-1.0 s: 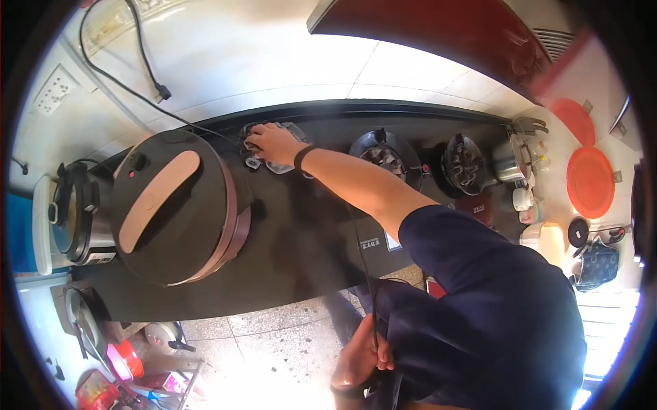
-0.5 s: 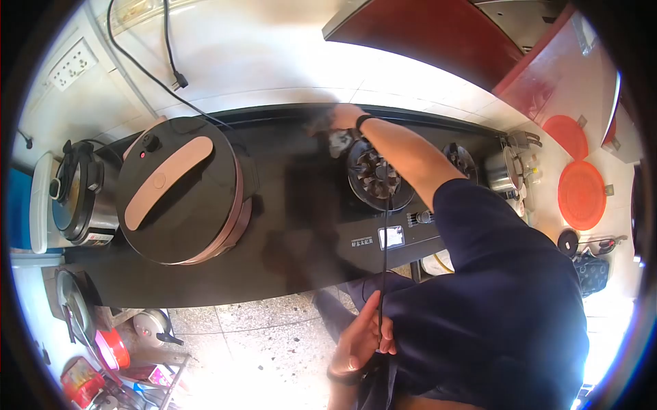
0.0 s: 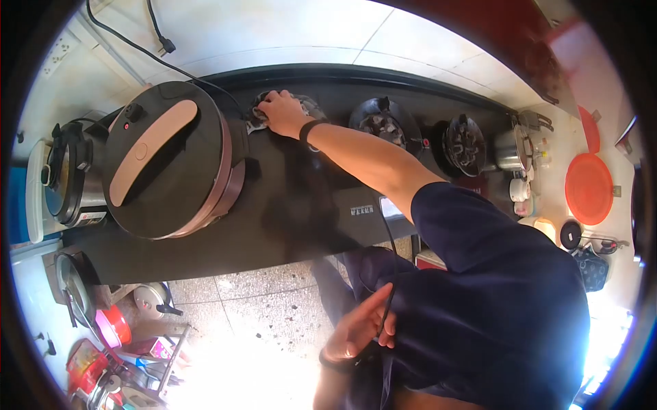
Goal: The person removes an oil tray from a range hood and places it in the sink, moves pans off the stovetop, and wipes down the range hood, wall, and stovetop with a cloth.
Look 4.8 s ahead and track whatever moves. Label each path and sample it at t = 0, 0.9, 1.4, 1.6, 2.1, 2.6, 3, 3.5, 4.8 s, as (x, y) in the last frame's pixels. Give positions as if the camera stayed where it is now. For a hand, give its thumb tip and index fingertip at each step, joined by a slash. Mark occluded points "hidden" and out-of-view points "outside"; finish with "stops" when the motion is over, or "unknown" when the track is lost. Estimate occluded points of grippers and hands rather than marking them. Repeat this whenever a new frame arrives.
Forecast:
gray cleaning cloth: (279, 113) (286, 216) (313, 210) (318, 257) (401, 216) (425, 212) (351, 234) (427, 175) (382, 89)
left hand: (348, 347)/(387, 281) (369, 399)/(409, 329) (374, 399)/(417, 341) (396, 404)/(429, 351) (422, 397)/(442, 352) (446, 389)/(448, 346) (454, 379)/(455, 345) (478, 351)/(467, 323) (502, 265)/(482, 235)
right hand: (267, 118)/(262, 107) (290, 204)/(283, 199) (318, 206)/(311, 192) (332, 261)/(324, 250) (400, 229)/(412, 206) (432, 229)/(437, 212) (361, 234)/(360, 221) (442, 166)/(439, 164) (390, 89)/(384, 82)

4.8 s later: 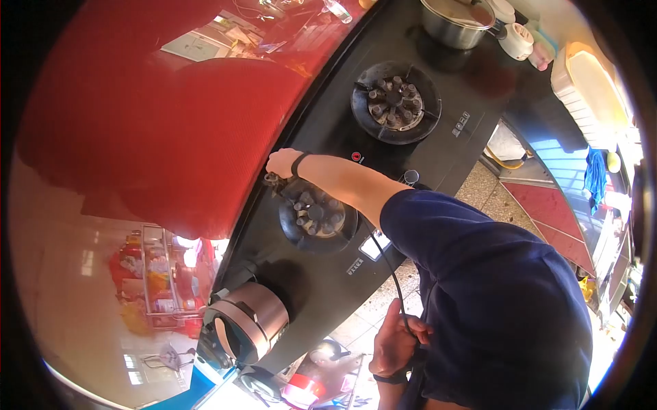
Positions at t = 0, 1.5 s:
gray cleaning cloth: (274, 180) (389, 34)
left hand: (373, 364)/(397, 299) (461, 263)/(501, 213)
right hand: (278, 173)/(271, 171) (394, 27)/(394, 18)

